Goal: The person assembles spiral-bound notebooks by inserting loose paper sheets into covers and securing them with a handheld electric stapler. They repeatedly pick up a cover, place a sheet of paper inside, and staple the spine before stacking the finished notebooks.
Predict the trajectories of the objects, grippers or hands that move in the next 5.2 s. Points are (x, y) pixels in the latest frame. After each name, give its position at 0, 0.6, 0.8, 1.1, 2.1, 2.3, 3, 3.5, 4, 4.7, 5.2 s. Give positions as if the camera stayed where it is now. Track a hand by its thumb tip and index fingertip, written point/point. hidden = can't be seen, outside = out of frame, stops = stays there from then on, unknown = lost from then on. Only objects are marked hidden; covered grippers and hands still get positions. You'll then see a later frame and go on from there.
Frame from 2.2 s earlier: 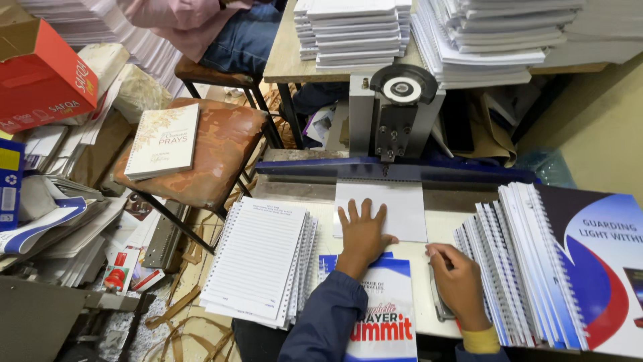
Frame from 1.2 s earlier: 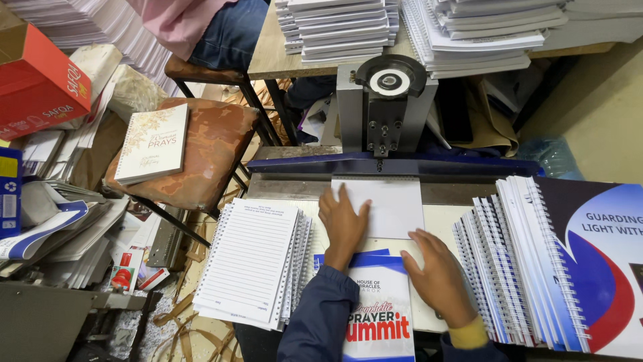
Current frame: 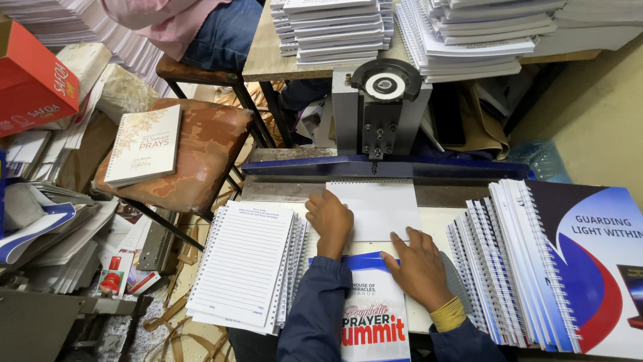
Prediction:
spiral Prayer Summit notebook 1: (374, 210) (373, 207) (374, 208) (373, 208) (374, 211) (372, 214) (381, 224) (420, 228) (403, 307) (390, 327) (400, 326)
left hand: (344, 209)/(329, 198) (373, 248)/(360, 215) (371, 244)/(359, 215) (371, 244)/(359, 215) (345, 211)/(332, 199) (342, 215)/(332, 200) (346, 196)/(353, 189) (330, 261)/(351, 258) (262, 361)/(265, 346) outside/(389, 336) (282, 355)/(279, 313)
right hand: (385, 262)/(395, 240) (382, 265)/(394, 238) (405, 266)/(417, 248) (404, 267)/(412, 250) (389, 259)/(411, 237) (392, 256)/(412, 236) (416, 264)/(431, 244) (395, 248)/(391, 226) (423, 337)/(421, 316) (415, 350)/(391, 335) outside/(460, 333)

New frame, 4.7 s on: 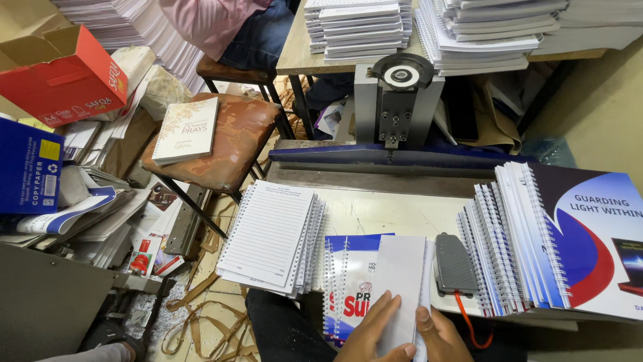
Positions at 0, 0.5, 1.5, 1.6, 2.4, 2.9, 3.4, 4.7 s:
spiral Prayer Summit notebook 1: (401, 294) (410, 291) (389, 312) (392, 312) (377, 300) (370, 279) (370, 281) (391, 269)
stack of Prayer Summit notebooks: (358, 292) (364, 297) (375, 306) (377, 305) (372, 315) (372, 315) (372, 315) (390, 255)
left hand: (413, 353)/(399, 301) (302, 309)/(301, 272) (357, 326)/(356, 306) (361, 328)/(357, 305) (345, 346)/(336, 317) (355, 338)/(342, 321) (330, 321)/(329, 299) (346, 289)/(341, 247)
right hand: (423, 314)/(402, 305) (476, 329)/(466, 304) (422, 322)/(429, 306) (423, 324)/(422, 311) (418, 310)/(423, 307) (400, 286)/(398, 273) (395, 297)/(393, 288) (408, 296)/(404, 289)

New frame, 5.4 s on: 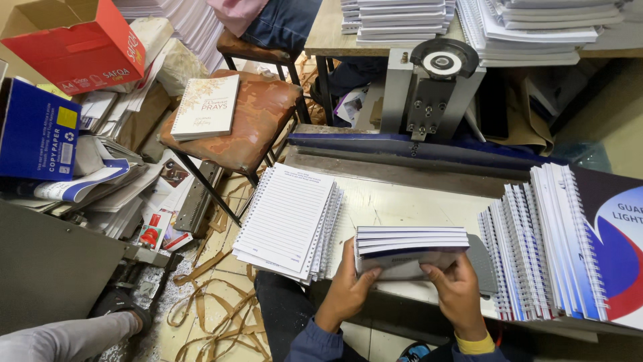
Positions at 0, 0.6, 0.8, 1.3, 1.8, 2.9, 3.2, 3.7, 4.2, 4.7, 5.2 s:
spiral Prayer Summit notebook 1: (412, 261) (394, 273) (395, 270) (403, 273) stops
stack of Prayer Summit notebooks: (412, 244) (394, 278) (395, 275) (402, 277) stops
spiral Prayer Summit notebook 2: (284, 218) (284, 218) (288, 216) (291, 218) (305, 219) (330, 195) (386, 182) (399, 187) (410, 187) stops
left hand: (378, 271)/(358, 236) (297, 252)/(265, 231) (254, 244)/(229, 237) (247, 248)/(242, 245) (277, 266)/(267, 265) (309, 282)/(307, 241) (331, 290)/(298, 232) (417, 221)/(412, 202) (406, 183)/(390, 168) (410, 197)/(397, 179) (426, 219)/(404, 185)
right hand: (424, 271)/(433, 259) (411, 275)/(445, 253) (410, 284)/(427, 257) (314, 282)/(316, 255) (308, 285)/(309, 252) (358, 245)/(338, 222) (423, 189)/(410, 169) (426, 176)/(425, 169) (414, 186)/(417, 174) (413, 184)/(416, 169) (459, 223)/(451, 243)

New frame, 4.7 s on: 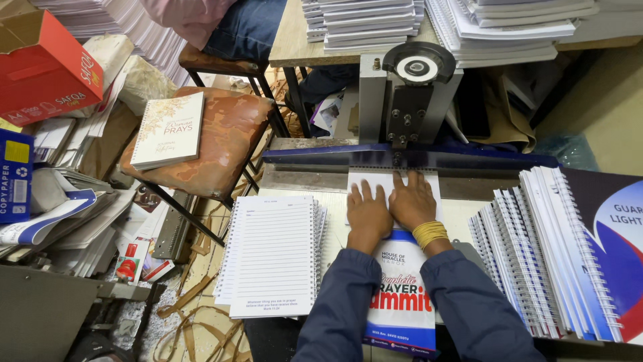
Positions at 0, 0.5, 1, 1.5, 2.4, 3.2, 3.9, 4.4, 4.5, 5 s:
spiral Prayer Summit notebook 2: (393, 196) (393, 200) (392, 200) (392, 201) (393, 198) (393, 202) (413, 173) (427, 257) (429, 260) (428, 287)
left hand: (393, 212)/(379, 193) (413, 233)/(386, 199) (413, 234)/(385, 199) (413, 233)/(385, 199) (414, 233)/(386, 198) (365, 188)/(344, 190) (354, 223)/(346, 200) (366, 323)/(361, 291) (367, 325)/(362, 295) (405, 340)/(375, 291)
right hand: (396, 197)/(397, 180) (446, 239)/(441, 260) (460, 248)/(467, 282) (467, 255)/(472, 289) (454, 264)/(462, 295) (417, 245)/(435, 230) (436, 233)/(444, 215) (454, 276)/(449, 233) (455, 279)/(451, 235) (458, 296)/(450, 265)

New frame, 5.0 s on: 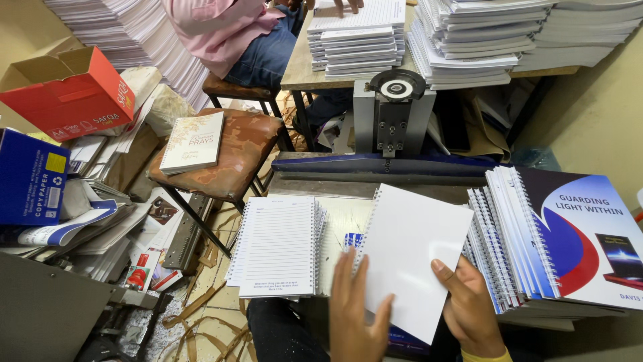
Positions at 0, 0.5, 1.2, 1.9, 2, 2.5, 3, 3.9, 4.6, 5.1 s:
stack of Prayer Summit notebooks: (382, 297) (382, 297) (382, 297) (388, 314) (387, 311) (390, 250) (398, 303) (397, 254) (391, 283) (383, 306)
spiral Prayer Summit notebook 2: (412, 261) (408, 268) (443, 307) (388, 322) (390, 323) (393, 271) (417, 304) (399, 275) (393, 294) (386, 310)
left hand: (393, 304)/(367, 263) (411, 310)/(405, 273) (391, 337)/(390, 296) (371, 319)/(357, 315) (376, 319)/(363, 310) (371, 280)/(336, 243) (381, 301)/(393, 278) (370, 275)/(354, 246) (370, 283)/(356, 267) (364, 295)/(352, 279)
right hand: (437, 268)/(432, 246) (412, 295)/(420, 260) (507, 338)/(497, 306) (418, 332)/(431, 322) (412, 332)/(412, 322) (405, 284)/(416, 276) (422, 299)/(398, 296) (410, 283)/(414, 276) (407, 294)/(418, 278) (408, 303)/(405, 290)

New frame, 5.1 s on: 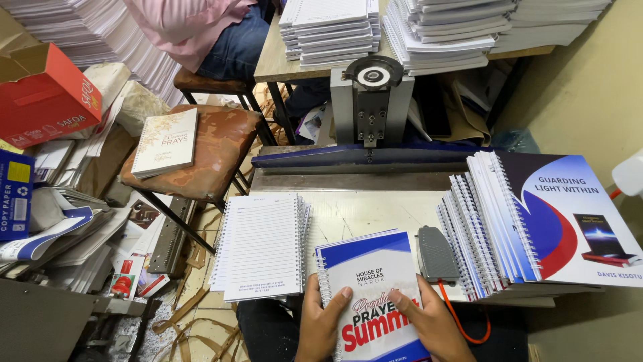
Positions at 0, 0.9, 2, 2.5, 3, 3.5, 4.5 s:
stack of Prayer Summit notebooks: (371, 300) (547, 213) (545, 206) stops
spiral Prayer Summit notebook 2: (374, 304) (552, 208) (551, 196) stops
spiral notebook with lined pages: (262, 246) (262, 246) (264, 244) (319, 259) (356, 207) (360, 192) (361, 195)
left hand: (350, 292)/(338, 275) (508, 191)/(483, 182) (348, 298)/(314, 253) (301, 280)/(302, 265) (380, 246)/(371, 222) (375, 222)/(370, 207) (375, 224)/(370, 208)
right hand: (394, 296)/(392, 283) (622, 287)/(601, 267) (396, 323)/(388, 326) (336, 285)/(325, 251) (365, 188)/(359, 180) (417, 237)/(412, 234) (415, 256)/(407, 257)

